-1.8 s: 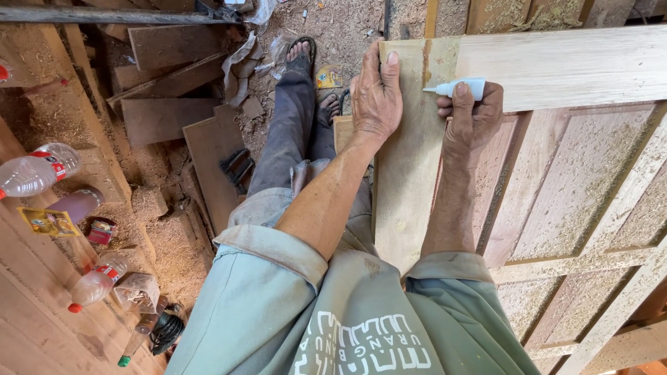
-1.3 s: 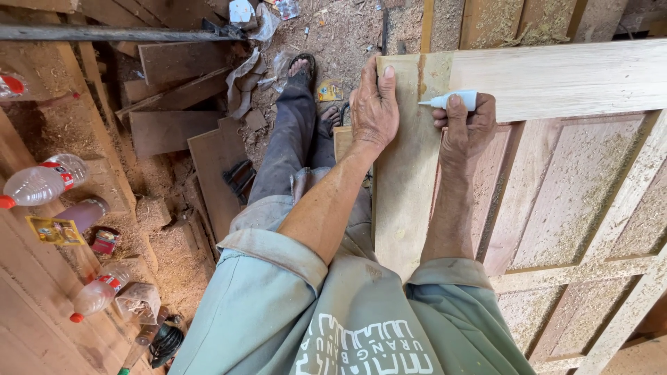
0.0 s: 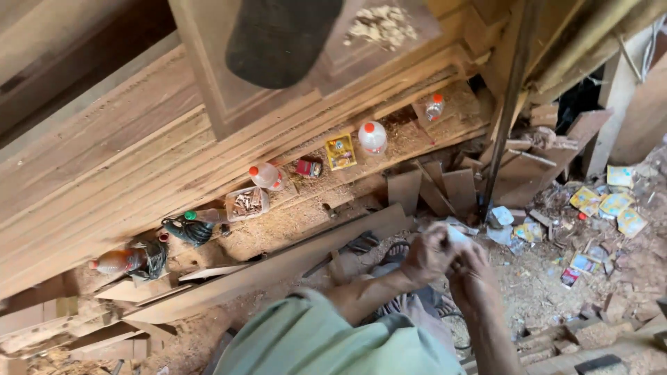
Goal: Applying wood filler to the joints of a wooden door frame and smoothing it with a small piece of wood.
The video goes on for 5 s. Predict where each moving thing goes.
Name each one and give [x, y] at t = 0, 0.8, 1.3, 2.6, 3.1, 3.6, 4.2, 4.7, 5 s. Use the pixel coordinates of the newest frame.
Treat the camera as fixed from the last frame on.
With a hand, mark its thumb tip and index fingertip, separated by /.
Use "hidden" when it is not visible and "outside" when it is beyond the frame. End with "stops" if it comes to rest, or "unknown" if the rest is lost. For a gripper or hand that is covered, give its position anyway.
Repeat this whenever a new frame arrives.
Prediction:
small white glue bottle: [456, 236] [338, 235] [337, 219] [494, 281] [550, 325] [589, 273] [652, 267] [662, 269] [660, 271]
left hand: [462, 242]/[462, 231] [341, 237]/[340, 237] [346, 223]/[342, 226] [497, 288]/[495, 279] [551, 333]/[553, 325] [591, 278]/[593, 273] [654, 276]/[648, 268] stops
right hand: [461, 243]/[455, 235] [395, 29]/[397, 40] [430, 99]/[435, 94] outside outside outside outside outside outside

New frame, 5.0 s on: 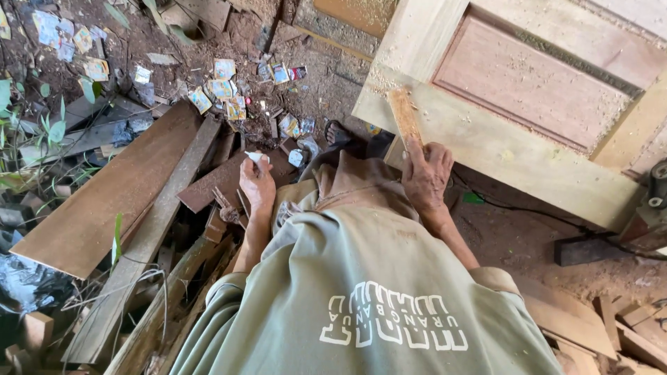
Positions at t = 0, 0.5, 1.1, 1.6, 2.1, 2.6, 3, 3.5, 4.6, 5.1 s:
small white glue bottle: [256, 158] [253, 161] [254, 162] [254, 171] [252, 173] [253, 176] stops
flat wooden stick: [411, 129] [424, 124] [409, 122] [396, 132] [402, 116] [423, 92] [411, 102] [400, 113] [426, 76] [412, 101]
left hand: [261, 157]/[260, 163] [259, 161]/[257, 162] [261, 162]/[257, 161] [259, 169]/[255, 168] [259, 172]/[254, 169] [258, 175]/[254, 172] stops
right hand: [408, 152]/[410, 140] [424, 153]/[422, 138] [410, 143]/[410, 130] [405, 151]/[397, 138] [404, 137]/[403, 125] [434, 117]/[429, 105] [425, 123]/[420, 111] [409, 132]/[407, 122] [434, 99]/[430, 91] [422, 123]/[418, 110]

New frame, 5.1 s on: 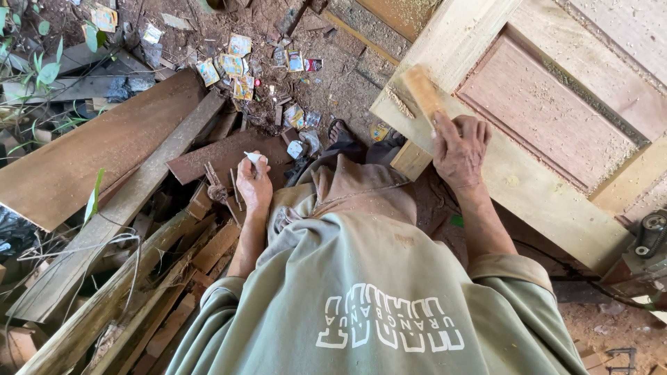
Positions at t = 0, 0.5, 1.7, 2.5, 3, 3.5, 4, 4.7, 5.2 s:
small white glue bottle: [254, 158] [255, 158] [255, 159] [254, 157] [255, 156] [255, 156] [254, 161] [300, 120] [343, 74]
flat wooden stick: [431, 106] [440, 94] [433, 108] [429, 114] [437, 120] [441, 87] [468, 88] [562, 175] [553, 149]
left hand: [261, 157]/[257, 152] [262, 156]/[258, 153] [261, 157]/[256, 153] [261, 156]/[256, 152] [261, 155]/[257, 150] [262, 156]/[257, 152] [259, 160]/[257, 157] [304, 122]/[302, 135] [353, 74]/[345, 85]
right hand: [439, 129]/[437, 116] [445, 118]/[442, 110] [445, 126]/[434, 112] [442, 133]/[433, 119] [449, 141]/[444, 135] [448, 115]/[442, 103] [466, 116]/[465, 106] [545, 190]/[561, 188] [569, 153]/[568, 139]

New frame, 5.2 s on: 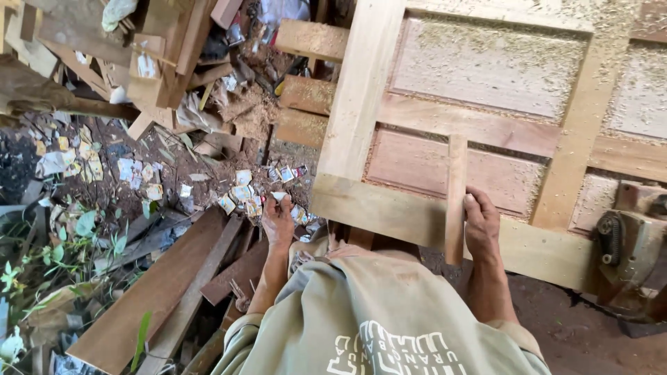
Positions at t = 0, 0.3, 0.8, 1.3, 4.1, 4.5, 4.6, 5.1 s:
small white glue bottle: [278, 197] [286, 185] [290, 191] [300, 164] hidden [319, 48] [315, 52] [311, 71]
flat wooden stick: [455, 198] [460, 188] [467, 181] [471, 171] [459, 173] stops
left hand: [283, 195]/[285, 203] [292, 183]/[291, 182] [297, 190]/[295, 194] [306, 163]/[301, 166] unknown
right hand: [469, 197]/[464, 186] [472, 185]/[467, 176] [476, 179]/[474, 172] [476, 176]/[485, 169] outside outside [446, 354]/[443, 353] [481, 178]/[481, 182]

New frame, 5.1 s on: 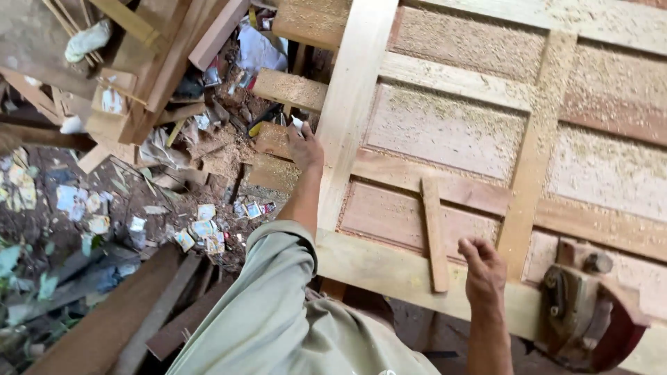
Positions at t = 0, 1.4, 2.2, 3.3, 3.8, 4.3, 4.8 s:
right hand: [459, 238]/[459, 241] [342, 68]/[340, 59] [341, 75]/[340, 61] [351, 71]/[341, 62] [352, 70]/[340, 61] [354, 73]/[346, 67] [354, 69]/[345, 56]

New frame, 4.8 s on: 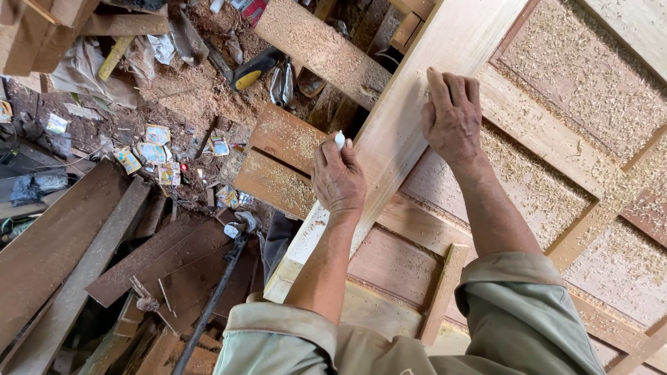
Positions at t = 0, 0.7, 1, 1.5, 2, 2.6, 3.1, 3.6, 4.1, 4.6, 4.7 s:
small white glue bottle: [340, 141] [338, 141] [339, 142] [339, 144] [337, 143] [336, 144] [428, 113] [456, 99] [452, 94] stops
right hand: [431, 97]/[427, 71] [430, 107]/[425, 76] [430, 109]/[429, 82] [426, 113]/[422, 85] [422, 138]/[420, 127] [338, 159]/[328, 137] [426, 119]/[432, 96] [450, 98]/[462, 90] [457, 89]/[457, 86] [452, 84]/[453, 84] [452, 83]/[453, 84]

